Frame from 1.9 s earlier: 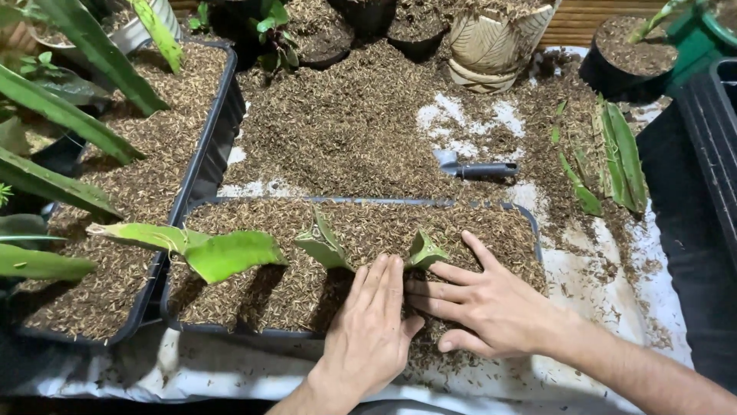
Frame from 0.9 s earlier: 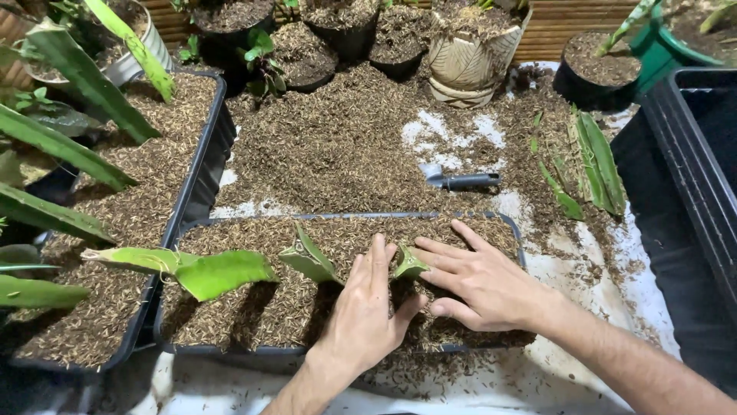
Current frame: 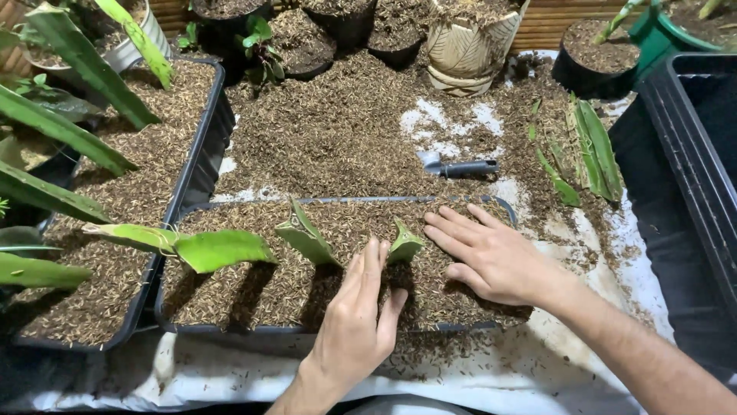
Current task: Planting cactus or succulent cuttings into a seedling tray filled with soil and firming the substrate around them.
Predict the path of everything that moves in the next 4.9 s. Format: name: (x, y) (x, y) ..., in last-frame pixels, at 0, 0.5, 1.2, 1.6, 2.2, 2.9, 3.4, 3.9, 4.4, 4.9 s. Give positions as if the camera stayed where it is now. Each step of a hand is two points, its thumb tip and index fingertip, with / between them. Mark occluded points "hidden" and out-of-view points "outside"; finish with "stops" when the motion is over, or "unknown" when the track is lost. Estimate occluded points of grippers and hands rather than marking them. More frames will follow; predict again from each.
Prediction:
left hand: (404, 296)/(372, 242) (493, 303)/(466, 250) (471, 307)/(452, 253) (472, 310)/(452, 256) (482, 295)/(441, 248) (469, 313)/(451, 261) (469, 313)/(428, 280) (478, 311)/(446, 260) (477, 315)/(445, 258) (473, 315)/(431, 283)
right hand: (442, 273)/(425, 228) (488, 257)/(465, 225) (486, 263)/(459, 231) (488, 296)/(461, 264) (472, 295)/(448, 259) (471, 296)/(460, 261) (470, 290)/(463, 266) (463, 288)/(461, 264) (465, 292)/(454, 259) (462, 292)/(465, 266)

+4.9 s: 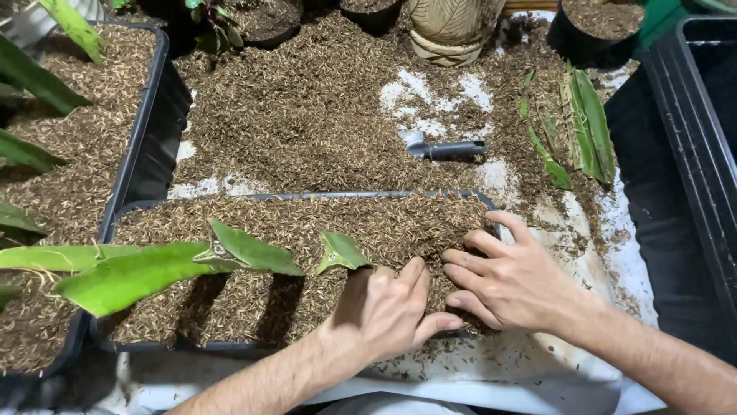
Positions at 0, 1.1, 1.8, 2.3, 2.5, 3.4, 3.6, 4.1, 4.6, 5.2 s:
left hand: (459, 324)/(413, 286) (471, 332)/(420, 279) (466, 336)/(421, 270) (470, 340)/(404, 304) (465, 338)/(408, 287) (470, 339)/(403, 312) (475, 342)/(416, 288) (467, 340)/(399, 317) (473, 337)/(413, 300) (464, 333)/(405, 309)
right hand: (447, 299)/(450, 267) (437, 302)/(442, 272) (441, 306)/(444, 277) (428, 309)/(458, 282) (440, 304)/(458, 283) (439, 306)/(449, 279) (427, 315)/(445, 280) (428, 308)/(453, 277) (419, 308)/(445, 274) (438, 296)/(449, 287)

